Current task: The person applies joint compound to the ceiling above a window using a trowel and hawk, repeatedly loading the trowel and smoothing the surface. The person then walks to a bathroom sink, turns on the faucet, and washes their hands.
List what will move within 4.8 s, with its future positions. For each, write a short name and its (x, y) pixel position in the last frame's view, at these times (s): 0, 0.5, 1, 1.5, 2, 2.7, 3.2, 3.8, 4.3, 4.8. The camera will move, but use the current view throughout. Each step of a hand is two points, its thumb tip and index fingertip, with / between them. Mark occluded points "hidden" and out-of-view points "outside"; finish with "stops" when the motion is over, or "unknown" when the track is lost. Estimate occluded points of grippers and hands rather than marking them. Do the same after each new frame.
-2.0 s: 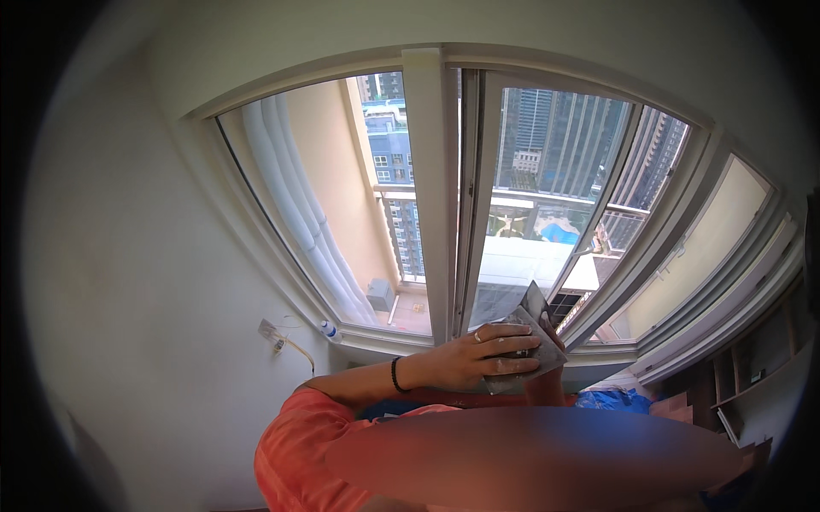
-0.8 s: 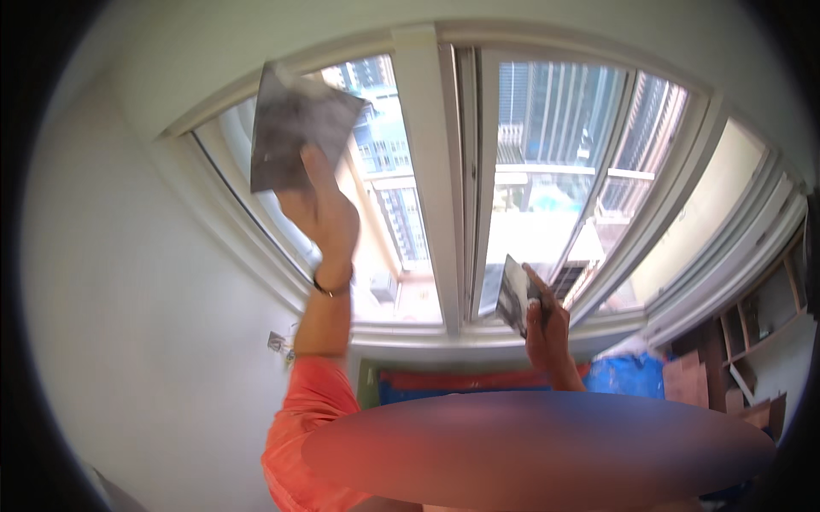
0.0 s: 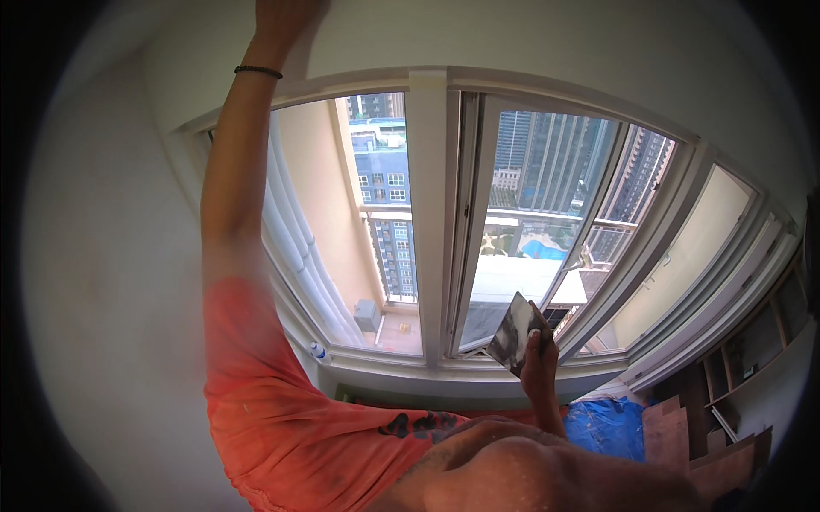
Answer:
bare metal scraper blade (trowel): hidden hidden hidden hidden outside (429, 30) (554, 378) (560, 356) (582, 33) hidden
compound-smeared metal blade (hawk): (516, 333) (513, 331) (518, 334) (519, 331) (519, 338) (535, 349) (563, 341) (618, 342) (594, 377) (587, 382)
left hand: outside outside outside outside outside (408, 58)/(464, 23) (522, 389)/(565, 377) (555, 355)/(551, 338) (556, 42)/(603, 19) outside
right hand: (534, 331)/(530, 312) (528, 328)/(523, 315) (533, 332)/(529, 314) (536, 330)/(531, 311) (532, 334)/(526, 318) (560, 343)/(550, 333) (570, 345)/(557, 334) (624, 351)/(624, 336) (599, 376)/(601, 353) (598, 380)/(596, 362)

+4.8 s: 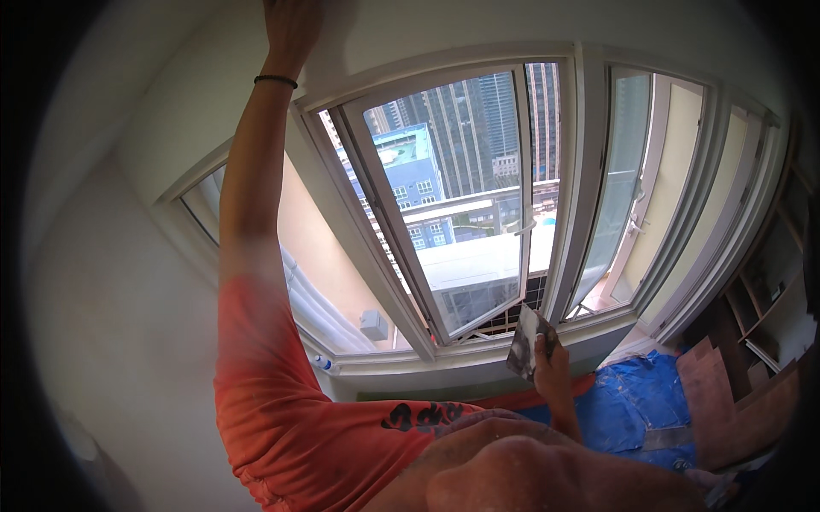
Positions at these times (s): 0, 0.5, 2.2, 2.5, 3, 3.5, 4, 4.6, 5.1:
bare metal scraper blade (trowel): hidden hidden (416, 227) (500, 361) (486, 357) (542, 493) (554, 486) outside outside
compound-smeared metal blade (hawk): (529, 342) (527, 342) (522, 345) (532, 341) (553, 459) (487, 503) (513, 500) outside outside
left hand: outside outside (402, 244)/(397, 213) (489, 365)/(510, 353) (485, 357)/(491, 356) (539, 480)/(547, 481) (539, 475)/(543, 478) (534, 496)/(526, 500) (477, 451)/(480, 437)
right hand: (540, 338)/(537, 319) (537, 335)/(533, 321) (543, 337)/(528, 326) (543, 342)/(530, 332) (566, 469)/(571, 454) outside/(503, 504) (527, 511)/(523, 501) outside outside

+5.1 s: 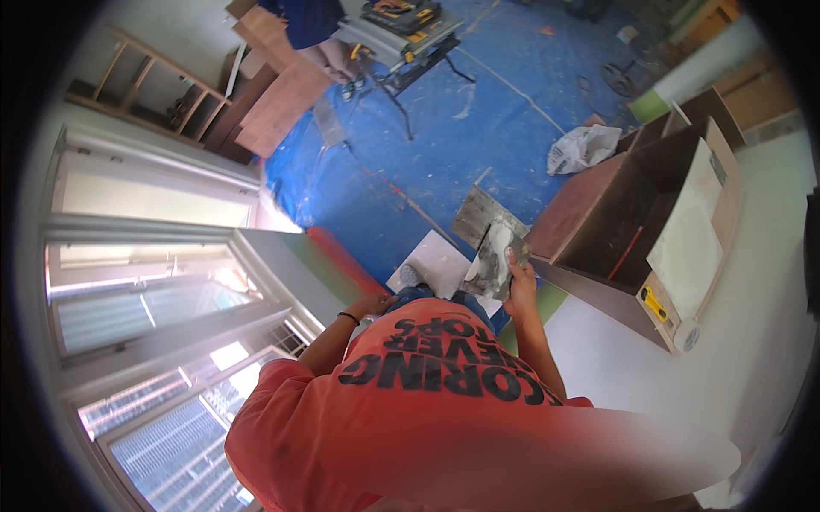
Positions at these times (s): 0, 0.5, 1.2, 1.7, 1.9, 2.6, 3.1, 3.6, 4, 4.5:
bare metal scraper blade (trowel): (483, 215) (423, 195) (364, 200) (403, 194) (428, 151) (464, 111) (486, 84) (572, 144) (574, 153) (575, 146)
compound-smeared metal blade (hawk): (496, 261) (455, 235) (414, 193) (430, 183) (455, 163) (484, 145) (552, 160) (579, 168) (580, 180) hidden
left hand: (396, 299)/(387, 304) (399, 328)/(393, 338) (367, 318)/(368, 316) (386, 287)/(389, 287) (387, 217)/(386, 217) (460, 109)/(467, 111) (494, 80)/(493, 77) (581, 138)/(580, 138) (582, 142)/(579, 140) (584, 138)/(585, 144)
right hand: (508, 250)/(500, 244) (463, 217)/(456, 216) (384, 181)/(384, 185) (420, 173)/(418, 177) (458, 142)/(452, 145) (498, 125)/(492, 125) (565, 141)/(564, 142) (595, 144)/(592, 148) (598, 153)/(603, 156) (580, 138)/(587, 126)

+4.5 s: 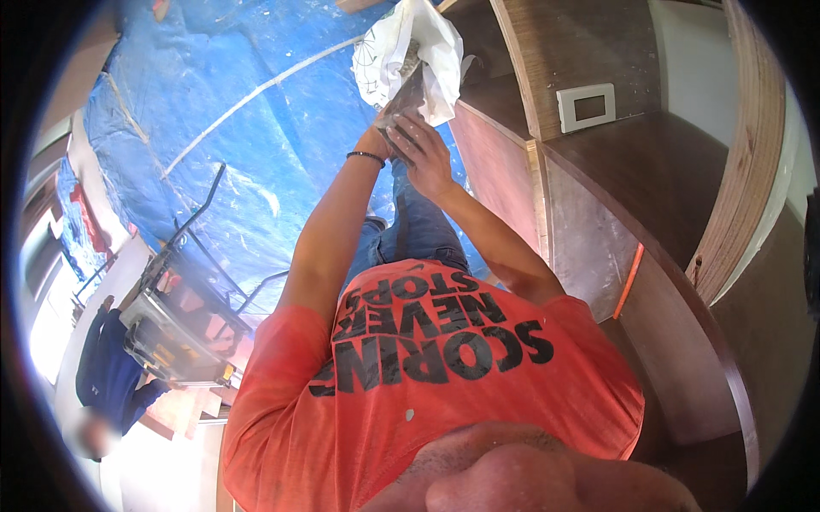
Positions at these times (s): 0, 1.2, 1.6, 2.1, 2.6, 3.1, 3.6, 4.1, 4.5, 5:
bare metal scraper blade (trowel): (405, 99) (383, 359) (360, 391) (394, 386) (427, 368) (462, 337) stops
compound-smeared metal blade (hawk): hidden (304, 255) (354, 343) (351, 354) (413, 346) (458, 347) stops
left hand: (404, 94)/(419, 98) (384, 395)/(379, 390) (377, 414)/(365, 421) (392, 417)/(393, 415) (414, 394)/(425, 390) (443, 333)/(440, 326) (441, 389)/(440, 386) (418, 382)/(420, 378) (404, 395)/(405, 392) (355, 400)/(356, 397)
right hand: (411, 146)/(391, 124) (310, 296)/(315, 294) (361, 396)/(375, 395) (342, 397)/(348, 393) (393, 392)/(391, 382) (299, 339)/(300, 337) (344, 332)/(348, 331) (328, 357)/(330, 353) (314, 377)/(315, 372) (363, 352)/(363, 348)

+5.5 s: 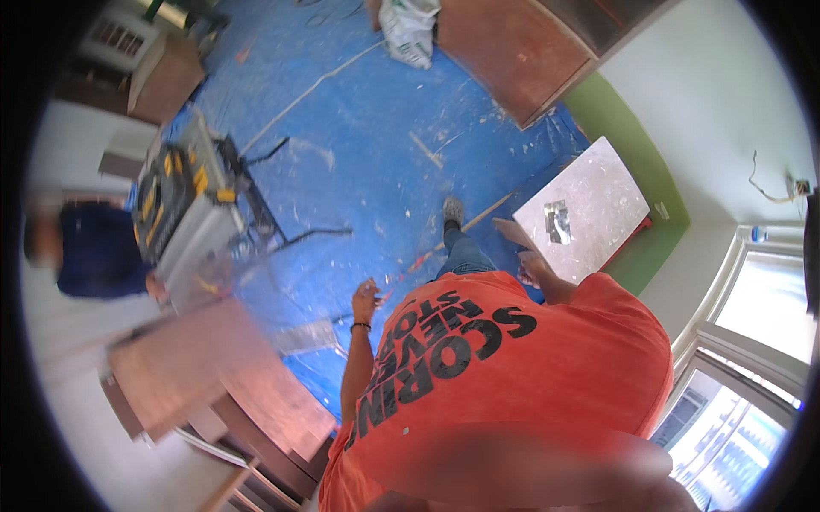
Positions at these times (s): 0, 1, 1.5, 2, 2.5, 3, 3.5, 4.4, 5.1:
left hand: (374, 286)/(372, 282) (362, 153)/(361, 149) (348, 30)/(347, 33) (407, 190)/(405, 195) (466, 159)/(461, 163) (453, 171)/(447, 172) (375, 151)/(371, 155) (304, 123)/(307, 122) (161, 134)/(164, 137)
right hand: (522, 258)/(518, 262) (509, 168)/(507, 171) (517, 54)/(516, 53) outside outside outside (420, 18)/(422, 23) (294, 14)/(297, 16) (244, 44)/(247, 46)

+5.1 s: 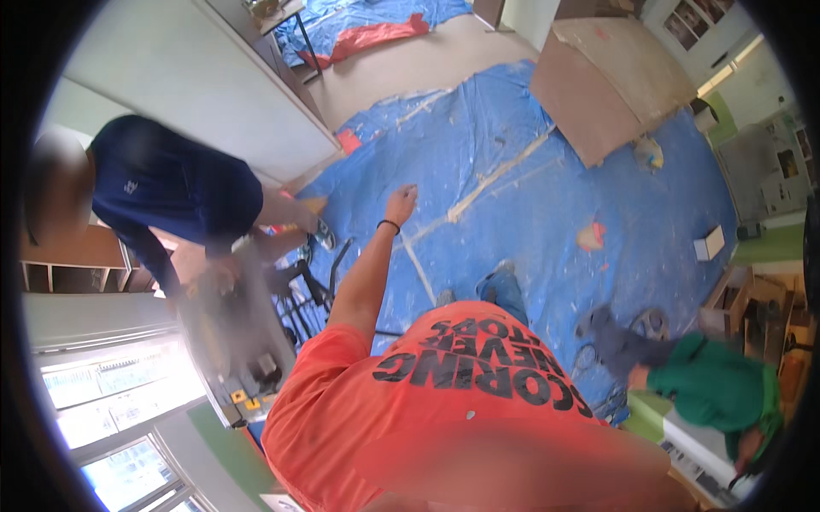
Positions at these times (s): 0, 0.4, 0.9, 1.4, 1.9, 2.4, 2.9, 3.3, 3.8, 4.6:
left hand: (414, 189)/(415, 188) (421, 195)/(418, 201) (416, 198)/(411, 205) outside (418, 37)/(414, 45) outside outside outside outside outside
right hand: (537, 349)/(533, 350) (568, 204)/(566, 209) (516, 33)/(514, 34) (534, 71)/(533, 72) outside outside outside outside outside outside

